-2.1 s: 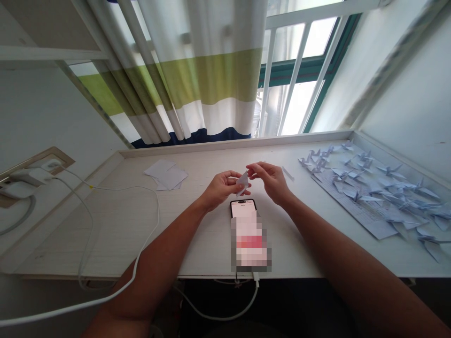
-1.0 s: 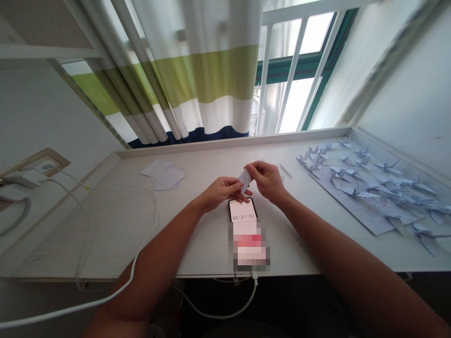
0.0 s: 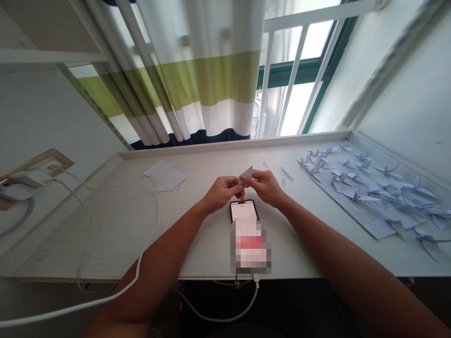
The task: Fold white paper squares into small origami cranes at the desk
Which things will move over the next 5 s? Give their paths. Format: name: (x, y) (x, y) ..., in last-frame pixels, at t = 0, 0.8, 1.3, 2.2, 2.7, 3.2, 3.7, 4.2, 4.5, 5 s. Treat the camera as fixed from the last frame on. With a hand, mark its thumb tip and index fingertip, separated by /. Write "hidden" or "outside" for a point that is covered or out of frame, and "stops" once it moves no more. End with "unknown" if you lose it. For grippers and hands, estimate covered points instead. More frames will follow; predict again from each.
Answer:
small folded white origami paper: (246, 176) (239, 175) (241, 177) (238, 173) (238, 173) (237, 175) (237, 177) stops
left hand: (248, 185)/(245, 190) (239, 180)/(242, 178) (244, 180)/(242, 181) (243, 177)/(242, 182) (244, 178)/(245, 183) (240, 175)/(242, 183) (241, 178)/(241, 181) (245, 183)/(241, 176) (246, 183)/(242, 179) (243, 175)/(242, 183)
right hand: (241, 177)/(241, 185) (243, 169)/(244, 165) (243, 176)/(247, 161) (244, 176)/(241, 169) (240, 178)/(242, 179) (240, 182)/(237, 182) (240, 179)/(238, 175) (241, 176)/(241, 170) (242, 176)/(242, 170) (240, 177)/(241, 176)

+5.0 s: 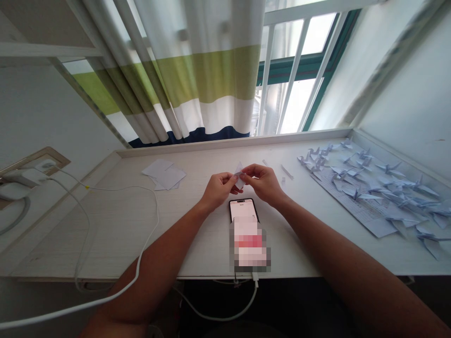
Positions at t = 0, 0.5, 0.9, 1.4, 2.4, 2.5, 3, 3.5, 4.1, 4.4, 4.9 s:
small folded white origami paper: (239, 177) (238, 174) (239, 174) (238, 174) (238, 173) (239, 173) (242, 172) (239, 168) (241, 167) (242, 170) (245, 174)
left hand: (242, 173)/(241, 181) (238, 169)/(241, 179) (241, 174)/(241, 178) (239, 174)/(238, 177) (240, 172)/(241, 179) (241, 174)/(240, 177) (241, 171)/(242, 177) (236, 172)/(229, 173) (239, 175)/(231, 171) (241, 176)/(229, 174) (245, 179)/(234, 178)
right hand: (239, 175)/(241, 174) (240, 174)/(239, 176) (242, 174)/(247, 172) (239, 175)/(245, 170) (240, 174)/(245, 169) (240, 174)/(245, 169) (242, 173)/(248, 161) (246, 167)/(245, 162) (244, 171)/(246, 169) (241, 171)/(242, 174) (247, 164)/(243, 176)

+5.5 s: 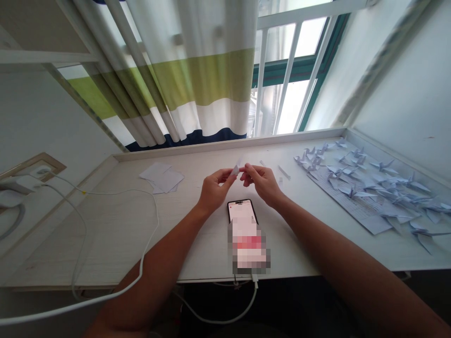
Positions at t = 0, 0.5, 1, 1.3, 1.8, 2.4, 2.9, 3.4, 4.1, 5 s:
left hand: (237, 176)/(237, 169) (240, 176)/(241, 172) (242, 179)/(243, 178) (236, 175)/(237, 175) (234, 172)/(241, 178) stops
right hand: (245, 164)/(239, 173) (238, 175)/(238, 169) (244, 171)/(246, 171) (237, 181)/(234, 180) (244, 180)/(237, 182) (238, 183)/(234, 183) (239, 178)/(237, 181) (239, 178)/(238, 180) (244, 169)/(246, 172) (239, 174)/(241, 165)

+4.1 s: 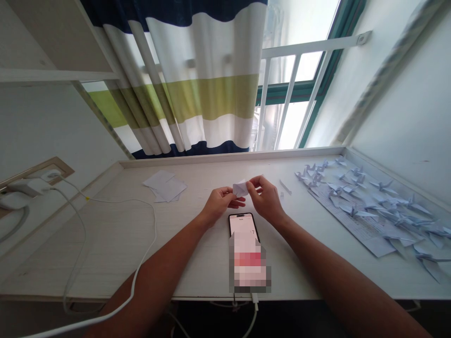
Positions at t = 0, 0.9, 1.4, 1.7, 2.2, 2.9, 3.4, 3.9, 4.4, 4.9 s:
small folded white origami paper: (240, 189) (241, 184) (240, 186) (239, 187) (236, 189) (234, 189) (233, 193) (234, 197) stops
left hand: (241, 192)/(242, 194) (244, 192)/(243, 194) (238, 190)/(238, 180) (238, 190)/(239, 187) (238, 191)/(233, 182) (237, 191)/(227, 175) (236, 192)/(230, 179) (236, 194)/(234, 194) (232, 195)/(231, 193) (232, 195)/(232, 194)
right hand: (247, 182)/(248, 186) (241, 187)/(243, 178) (240, 190)/(239, 187) (239, 190)/(236, 188) (240, 189)/(239, 189) (236, 192)/(235, 189) (240, 195)/(234, 191) (241, 198)/(233, 198) (242, 198)/(239, 194) (240, 205)/(237, 206)

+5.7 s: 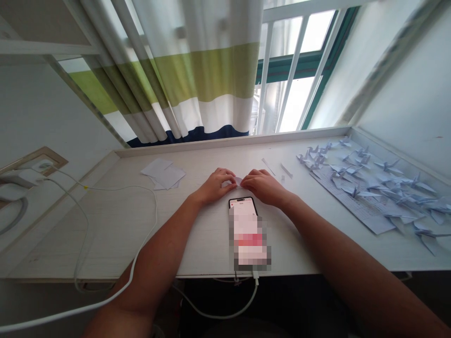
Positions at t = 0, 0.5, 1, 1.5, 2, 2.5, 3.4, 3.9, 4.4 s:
left hand: (236, 185)/(236, 187) (235, 182)/(233, 183) (236, 184)/(236, 182) (232, 183)/(232, 184) (231, 182)/(230, 182) (229, 183)/(229, 185) (227, 185)/(231, 181) (232, 183)/(230, 181) (226, 179)/(231, 179)
right hand: (244, 186)/(240, 190) (243, 185)/(239, 186) (242, 183)/(241, 186) (243, 183)/(241, 187) (240, 182)/(239, 181) stops

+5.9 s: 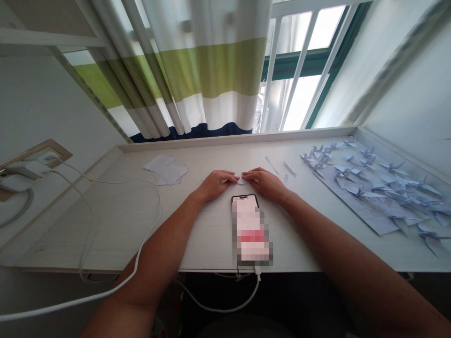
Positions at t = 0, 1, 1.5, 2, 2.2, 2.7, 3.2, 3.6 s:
small folded white origami paper: (239, 180) (239, 181) (241, 182) (238, 182) (236, 181) (241, 180) (242, 167) (237, 172)
left hand: (235, 181)/(240, 182) (231, 181)/(238, 178) (233, 183)/(244, 177) (229, 188)/(237, 180) (227, 183)/(231, 181) (237, 177)/(234, 180) (242, 168)/(241, 166) (238, 166)/(235, 175)
right hand: (247, 178)/(239, 177) (246, 181)/(242, 180) (246, 181)/(241, 181) (247, 182)/(242, 182) (247, 182)/(243, 183) (247, 180)/(244, 172) (246, 166)/(243, 172) (237, 176)/(235, 186)

